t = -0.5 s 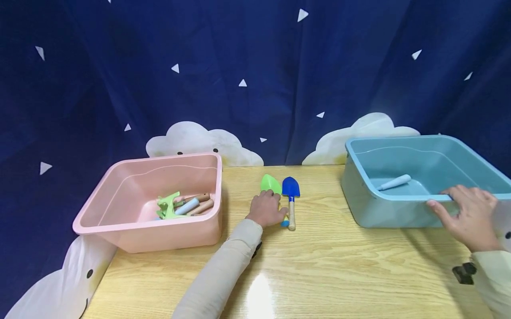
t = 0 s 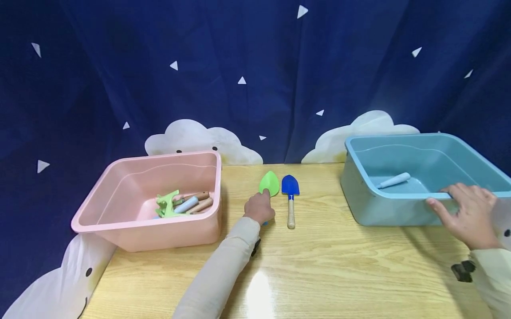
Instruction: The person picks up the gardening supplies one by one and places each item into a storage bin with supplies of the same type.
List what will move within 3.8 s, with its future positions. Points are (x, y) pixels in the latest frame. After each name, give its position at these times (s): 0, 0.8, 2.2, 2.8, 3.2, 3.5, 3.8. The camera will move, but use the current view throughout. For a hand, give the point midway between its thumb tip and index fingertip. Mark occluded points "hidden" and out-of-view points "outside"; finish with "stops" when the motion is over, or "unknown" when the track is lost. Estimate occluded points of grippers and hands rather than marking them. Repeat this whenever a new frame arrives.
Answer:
green shovel with yellow handle: (268, 191) (268, 192) (270, 194) (277, 168) (292, 155) (301, 144) (313, 136)
left hand: (271, 205) (266, 206) (271, 201) (281, 180) (293, 168) (300, 158) (309, 149)

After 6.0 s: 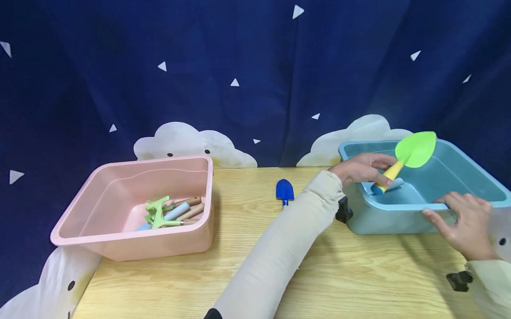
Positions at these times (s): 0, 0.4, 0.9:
green shovel with yellow handle: (405, 159) (388, 197) (388, 197)
left hand: (396, 172) (385, 165) (350, 155)

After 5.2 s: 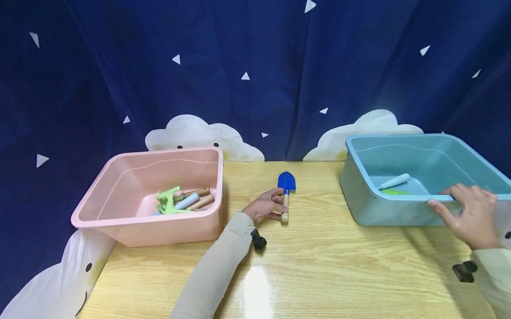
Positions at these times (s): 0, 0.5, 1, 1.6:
blue shovel with wooden handle: (286, 194) (288, 187) (288, 177) (300, 173)
left hand: (288, 199) (289, 192) (291, 182) (302, 177)

